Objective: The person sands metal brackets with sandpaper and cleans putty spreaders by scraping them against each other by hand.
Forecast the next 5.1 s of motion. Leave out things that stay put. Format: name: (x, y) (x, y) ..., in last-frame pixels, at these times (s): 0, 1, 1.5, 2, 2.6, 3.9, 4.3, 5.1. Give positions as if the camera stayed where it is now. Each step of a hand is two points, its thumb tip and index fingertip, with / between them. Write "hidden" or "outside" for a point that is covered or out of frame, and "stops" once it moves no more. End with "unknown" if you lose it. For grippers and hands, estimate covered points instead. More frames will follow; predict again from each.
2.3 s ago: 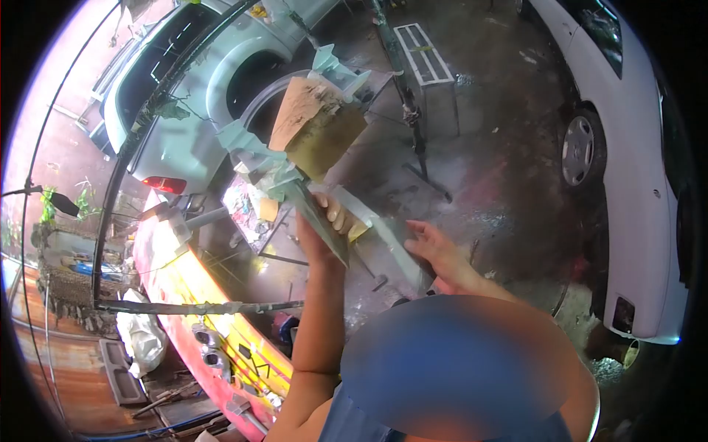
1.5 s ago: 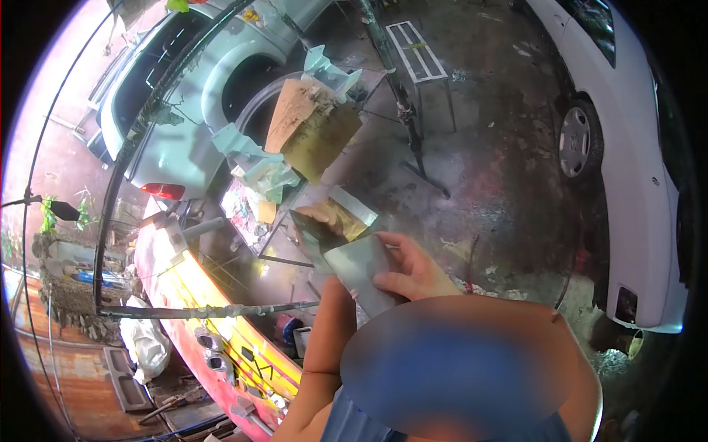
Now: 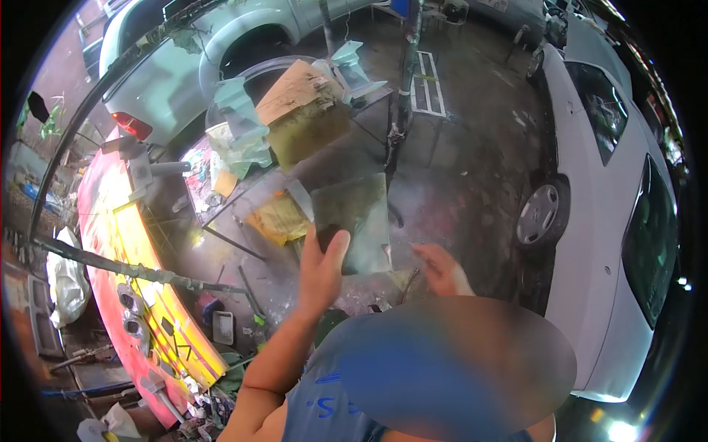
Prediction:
thin metal putty spreader: (352, 221) (337, 250) (305, 223) (287, 243) (296, 239) (299, 250) (288, 280) (293, 250)
thin metal putty spreader: (416, 265) (405, 219) (347, 240) (404, 250) (250, 303) (262, 306) (302, 262) (290, 283)
left hand: (341, 233)/(336, 214) (336, 256)/(330, 228) (313, 259)/(318, 253) (294, 265)/(299, 246) (286, 277)/(298, 260) (292, 302)/(300, 277) (298, 304)/(305, 286) (299, 293)/(299, 269)
right hand: (423, 272)/(418, 249) (428, 233)/(426, 219) (322, 284)/(315, 285) (422, 261)/(413, 248) (274, 317)/(253, 294) (290, 315)/(264, 298) (320, 281)/(301, 255) (295, 306)/(277, 281)

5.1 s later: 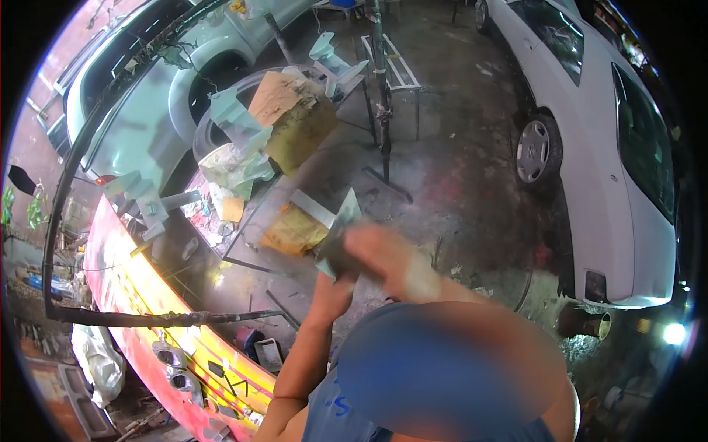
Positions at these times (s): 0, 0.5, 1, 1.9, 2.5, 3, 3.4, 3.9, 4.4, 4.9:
thin metal putty spreader: (341, 230) (339, 251) (332, 245) (338, 247) (360, 222) (349, 227) (358, 253) (346, 260) (342, 247) (347, 242)
thin metal putty spreader: (356, 254) (355, 219) (351, 235) (399, 225) (351, 250) (343, 271) (380, 199) (395, 231) (401, 213) (401, 212)
left hand: (359, 270)/(352, 247) (351, 274)/(352, 246) (352, 274)/(350, 256) (322, 247)/(318, 232) (375, 262)/(371, 238) (357, 272)/(356, 257) (360, 278)/(360, 254) (332, 262)/(341, 246) (332, 271)/(342, 240) (338, 269)/(343, 239)
right hand: (367, 278)/(344, 255) (364, 255)/(349, 228) (354, 247)/(344, 221) (400, 237)/(388, 217) (379, 273)/(360, 237) (363, 278)/(345, 251) (383, 214)/(380, 202) (399, 240)/(392, 216) (412, 228)/(399, 203) (405, 225)/(397, 200)

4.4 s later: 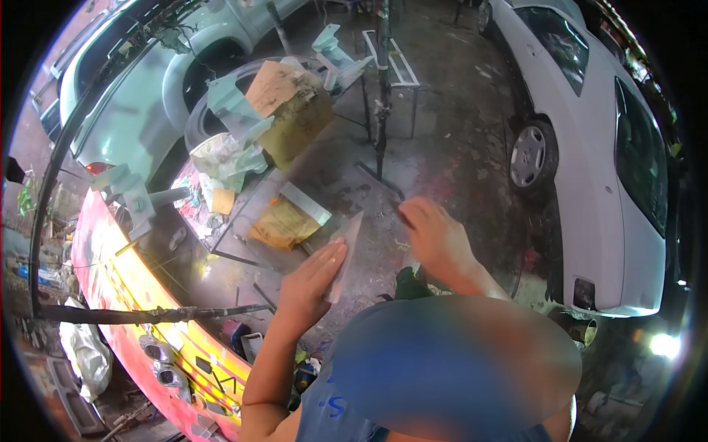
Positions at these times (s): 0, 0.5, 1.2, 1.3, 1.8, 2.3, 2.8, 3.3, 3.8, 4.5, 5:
thin metal putty spreader: (343, 252) (348, 247) (335, 255) (347, 267) (342, 258) (350, 248) (325, 249) (284, 256) (306, 259) (337, 263) (319, 263)
thin metal putty spreader: (405, 219) (405, 217) (400, 220) (399, 220) (396, 222) (373, 243) (359, 255) (360, 232) (404, 224) (383, 201) (326, 263)
left hand: (331, 276)/(344, 245) (337, 274)/(345, 244) (353, 285)/(347, 260) (358, 283)/(352, 259) (348, 273)/(348, 263) (357, 260)/(350, 244) (310, 263)/(322, 245) (275, 279)/(273, 261) (319, 298)/(314, 283) (343, 284)/(346, 269) (339, 289)/(303, 244)
right hand: (415, 235)/(403, 209) (409, 231)/(402, 205) (371, 273)/(358, 244) (372, 261)/(362, 230) (403, 197)/(405, 184) (376, 240)/(380, 225) (390, 266)/(374, 256) (361, 224)/(356, 211) (421, 215)/(419, 215) (400, 204)/(379, 198) (338, 274)/(319, 259)

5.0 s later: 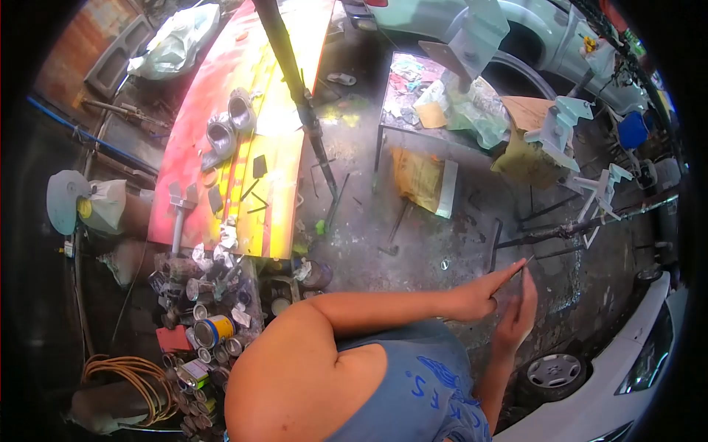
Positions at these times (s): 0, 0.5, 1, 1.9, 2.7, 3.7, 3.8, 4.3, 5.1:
thin metal putty spreader: (510, 276) (517, 279) (519, 282) (510, 304) (521, 289) (512, 290) (516, 310) (528, 302) (585, 361)
thin metal putty spreader: (522, 287) (525, 292) (524, 296) (552, 278) (539, 306) (515, 338) (546, 323) (547, 340) (595, 378)
left hand: (491, 302)/(523, 257) (492, 301)/(524, 255) (492, 301)/(525, 256) (495, 317)/(521, 284) (507, 316)/(530, 285) (480, 317)/(496, 307) (504, 332)/(521, 316) (498, 318)/(525, 311) (573, 374)/(584, 365)
right hand: (516, 301)/(523, 280) (514, 295)/(522, 274) (515, 296)/(524, 276) (549, 287)/(547, 274) (515, 315)/(536, 297) (511, 340)/(537, 322) (538, 325)/(556, 313) (540, 340)/(557, 330) (590, 379)/(600, 376)

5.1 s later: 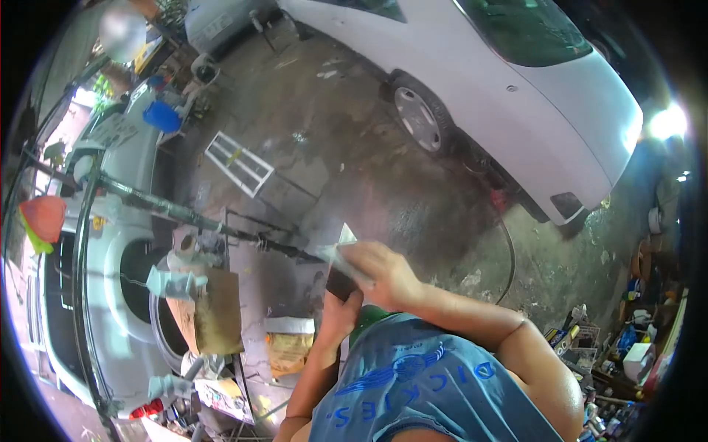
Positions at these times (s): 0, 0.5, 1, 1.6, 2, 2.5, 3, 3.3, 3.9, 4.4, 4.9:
thin metal putty spreader: (342, 269) (363, 200) (307, 102) (295, 44) (295, 22) (276, 30) (265, 30) (266, 21) (260, 10) (239, 14) (226, 18)
thin metal putty spreader: (350, 265) (390, 136) (338, 62) (323, 37) (305, 29) (290, 29) (274, 23) (274, 16) (266, 8) (240, 18) (228, 21)
left hand: (364, 290)/(350, 260) (349, 198)/(354, 195) (305, 107)/(311, 99) (294, 48)/(295, 42) (295, 23)/(294, 24) (276, 33)/(281, 33) (262, 32)/(264, 33) (264, 24)/(265, 25) (245, 26)/(245, 27) (239, 19)/(241, 20) (230, 21)/(227, 21)
right hand: (354, 279)/(342, 254) (395, 147)/(392, 134) (341, 68)/(338, 62) (321, 32)/(327, 32) (304, 21)/(309, 23) (288, 24)/(288, 29) (271, 21)/(273, 24) (272, 13)/(274, 16) (265, 4)/(267, 6) (243, 12)/(243, 14) (228, 16)/(224, 15)

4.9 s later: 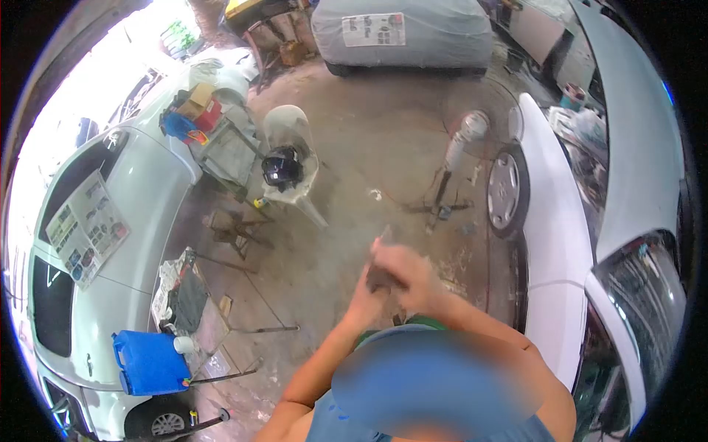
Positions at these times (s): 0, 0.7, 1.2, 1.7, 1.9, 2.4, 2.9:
thin metal putty spreader: (384, 244) (334, 99) (327, 69) (405, 43) (397, 41) (425, 14) (463, 26)
thin metal putty spreader: (381, 265) (316, 130) (338, 83) (380, 42) (386, 30) (421, 13) (458, 22)
left hand: (385, 285)/(377, 246) (308, 127)/(309, 125) (340, 95)/(346, 83) (374, 42)/(377, 41) (385, 30)/(387, 31) (415, 18)/(413, 21) (457, 15)/(454, 17)
right hand: (392, 284)/(378, 260) (331, 100)/(329, 95) (331, 71)/(327, 61) (407, 37)/(417, 40) (398, 38)/(406, 40) (426, 10)/(426, 14) (463, 22)/(465, 27)

